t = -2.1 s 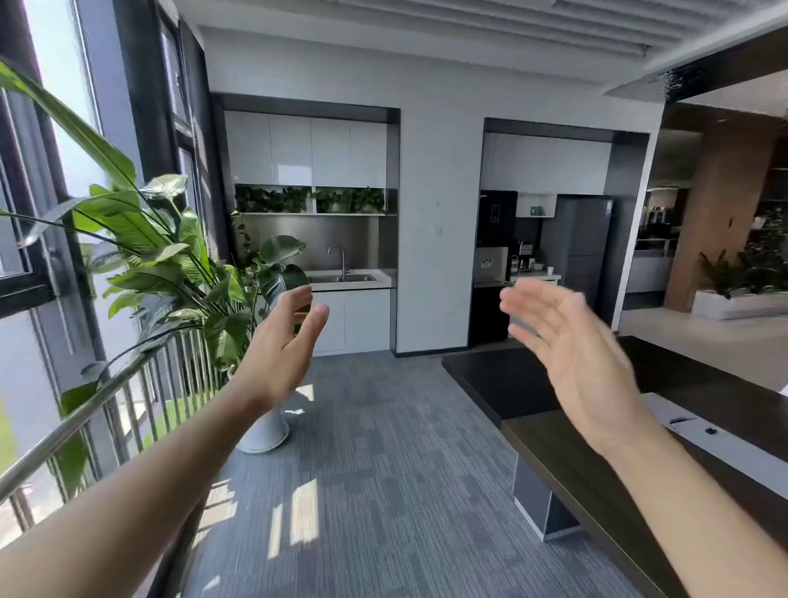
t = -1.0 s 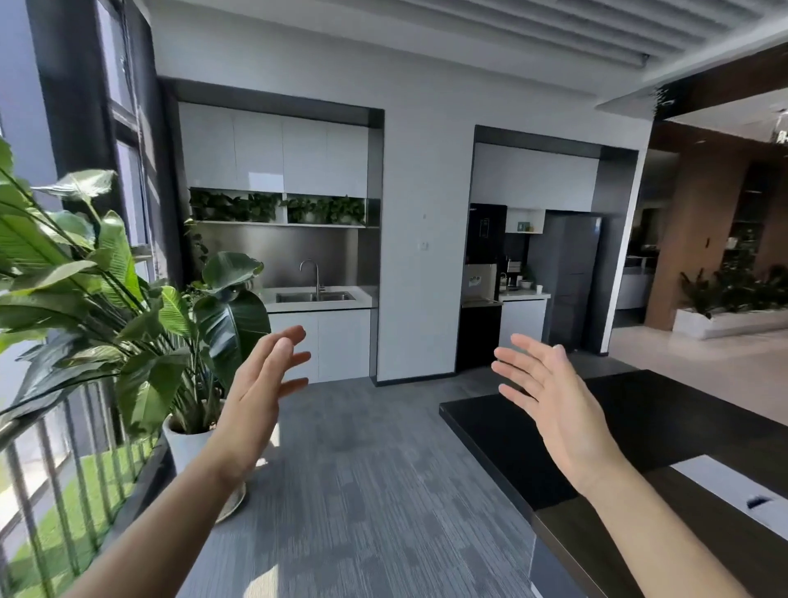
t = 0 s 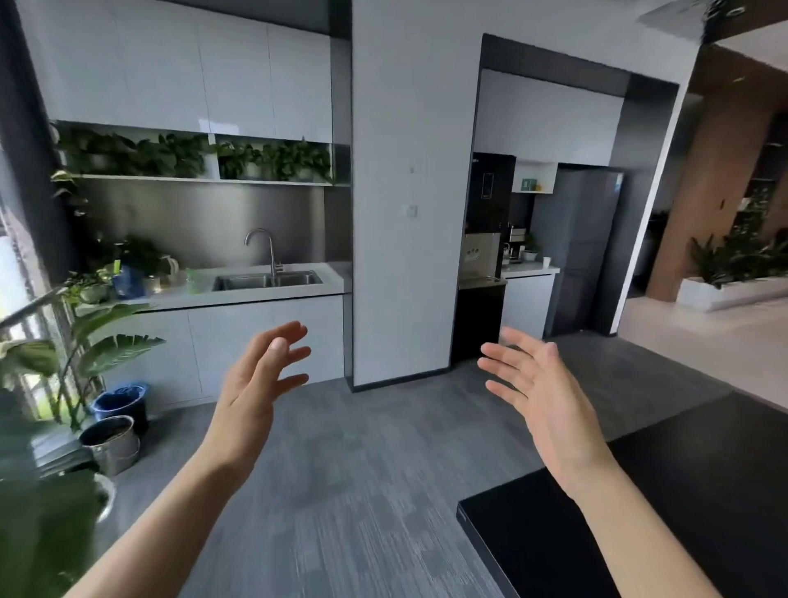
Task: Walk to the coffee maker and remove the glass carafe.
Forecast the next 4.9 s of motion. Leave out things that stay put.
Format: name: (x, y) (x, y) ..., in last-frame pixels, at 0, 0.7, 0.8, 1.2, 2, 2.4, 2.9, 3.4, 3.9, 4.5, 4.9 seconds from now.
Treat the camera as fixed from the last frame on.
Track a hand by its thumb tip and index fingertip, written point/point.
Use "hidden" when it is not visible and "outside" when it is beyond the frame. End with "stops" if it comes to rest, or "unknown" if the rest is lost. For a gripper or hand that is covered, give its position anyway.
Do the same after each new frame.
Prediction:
left hand: (281, 342)/(304, 323) (361, 245)/(371, 245) (375, 245)/(384, 245) (424, 224)/(432, 224) (473, 216)/(480, 218) (504, 217)/(508, 220) (520, 217)/(523, 219) (534, 215)/(537, 217) (535, 219)/(535, 221) (523, 230)/(521, 232) (519, 237)/(517, 239)
right hand: (547, 342)/(500, 329) (459, 243)/(457, 248) (462, 243)/(462, 247) (485, 226)/(487, 231) (528, 223)/(523, 224) (543, 217)/(545, 222) (560, 217)/(560, 221) (573, 218)/(570, 219) (565, 217)/(560, 220) (540, 226)/(534, 231) (528, 240)/(525, 241)

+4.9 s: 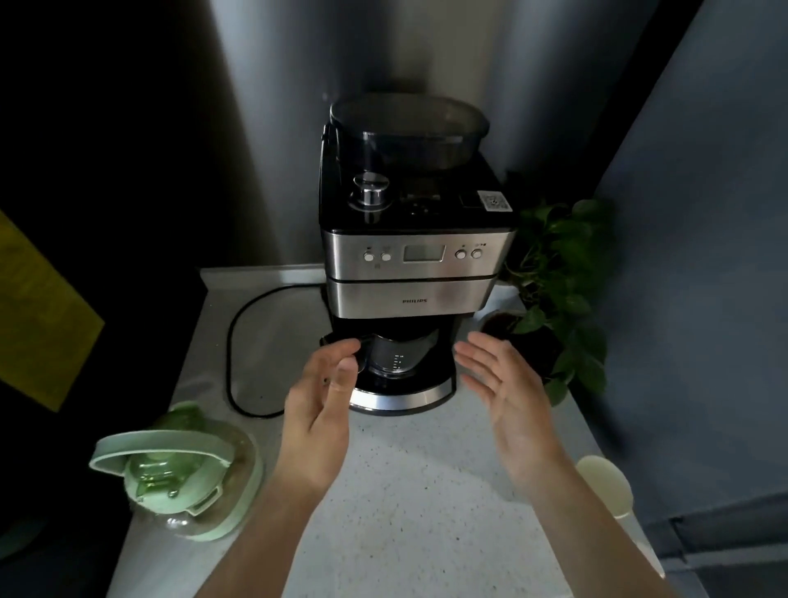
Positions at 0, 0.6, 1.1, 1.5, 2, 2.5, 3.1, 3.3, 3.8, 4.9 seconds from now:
glass coffee carafe with black lid and handle: (394, 353) (394, 353) (389, 352) (389, 352) (393, 352) (393, 353) (394, 361) (394, 362) (400, 372) hidden
left hand: (348, 359)/(362, 340) (354, 343)/(343, 326) (367, 350)/(351, 334) (369, 342)/(358, 339) (375, 342)/(367, 332) (376, 341)/(366, 334) (370, 352)/(355, 361) (368, 357)/(354, 366) (361, 374)/(342, 397) unknown
right hand: (492, 340)/(466, 334) (419, 334)/(420, 313) (412, 329)/(428, 320) (413, 321)/(427, 308) (419, 321)/(437, 296) (423, 316)/(432, 300) (425, 317)/(428, 299) (421, 318)/(423, 301) (457, 339)/(456, 328) unknown

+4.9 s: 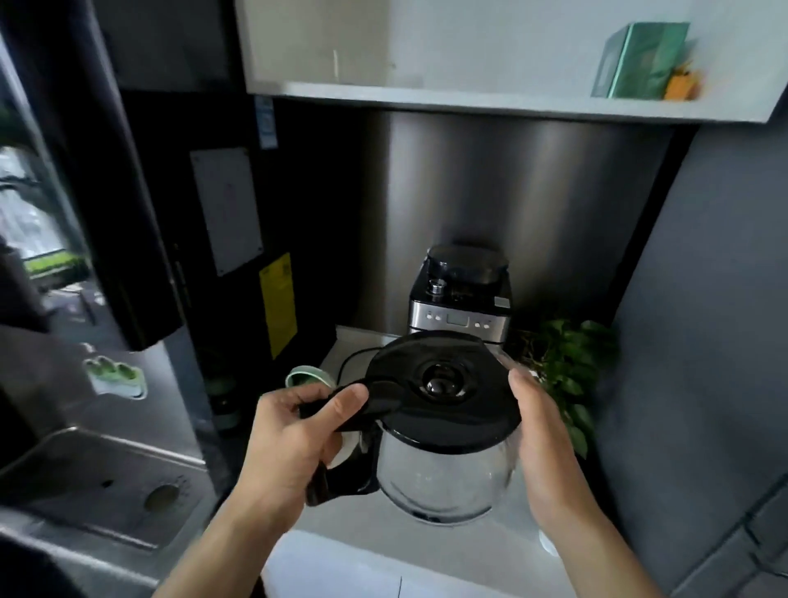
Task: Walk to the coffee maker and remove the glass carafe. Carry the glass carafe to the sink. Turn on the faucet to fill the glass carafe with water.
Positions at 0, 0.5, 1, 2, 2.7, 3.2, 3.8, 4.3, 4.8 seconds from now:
glass coffee carafe with black lid and handle: (440, 425) outside hidden hidden hidden outside outside outside outside
left hand: (364, 392)/(351, 426) outside unknown
right hand: (507, 371)/(474, 348) (31, 427)/(1, 399) unknown

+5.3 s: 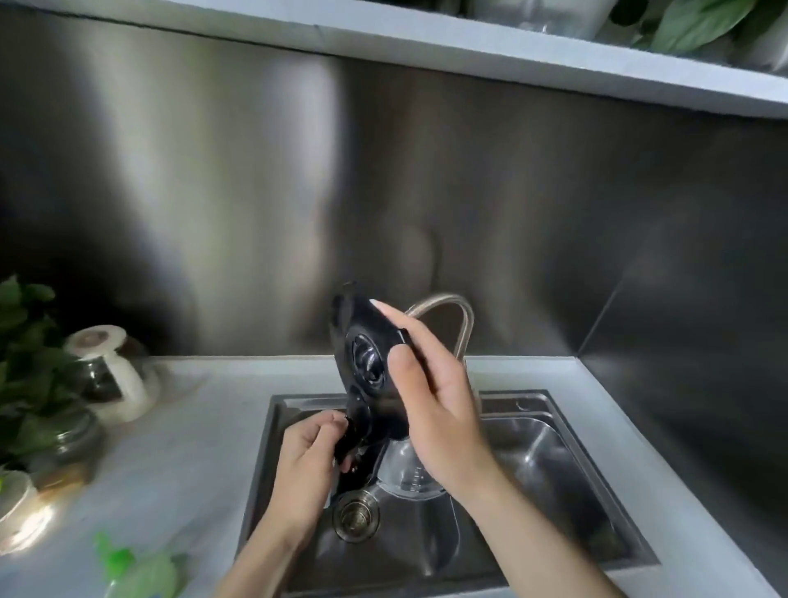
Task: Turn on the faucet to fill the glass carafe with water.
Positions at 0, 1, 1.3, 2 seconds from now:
glass coffee carafe with black lid and handle: (400, 438) (388, 423) (391, 401) (391, 380)
left hand: (343, 417)/(348, 448) (342, 406)/(337, 446) (345, 391)/(342, 404) (340, 367)/(334, 381)
right hand: (387, 346)/(371, 310) (495, 365)/(485, 360) (482, 365)/(474, 363) (463, 367)/(461, 376)

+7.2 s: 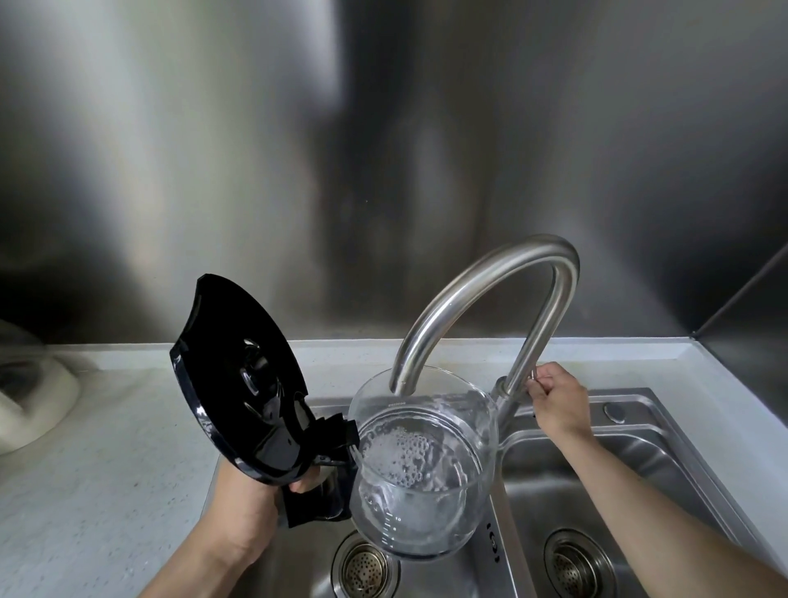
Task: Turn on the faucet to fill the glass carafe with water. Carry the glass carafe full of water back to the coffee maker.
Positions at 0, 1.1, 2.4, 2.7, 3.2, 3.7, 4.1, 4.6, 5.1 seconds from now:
glass coffee carafe with black lid and handle: (416, 464) outside hidden hidden hidden hidden hidden hidden hidden
left hand: (313, 429)/(305, 447) outside unknown
right hand: (530, 385)/(529, 387) outside/(492, 463) unknown

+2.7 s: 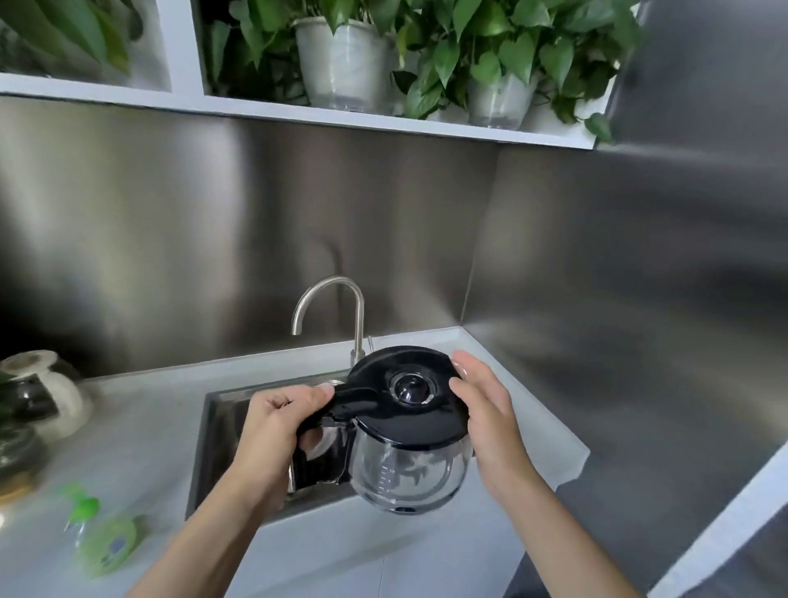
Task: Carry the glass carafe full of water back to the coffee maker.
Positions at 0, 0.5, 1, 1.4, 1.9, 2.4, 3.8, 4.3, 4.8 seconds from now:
glass coffee carafe with black lid and handle: (405, 428) (640, 494) outside outside outside outside outside outside outside
left hand: (330, 384)/(326, 423) (541, 408)/(523, 446) outside outside outside outside outside outside outside
right hand: (453, 382)/(448, 352) (756, 432)/(712, 395) outside unknown

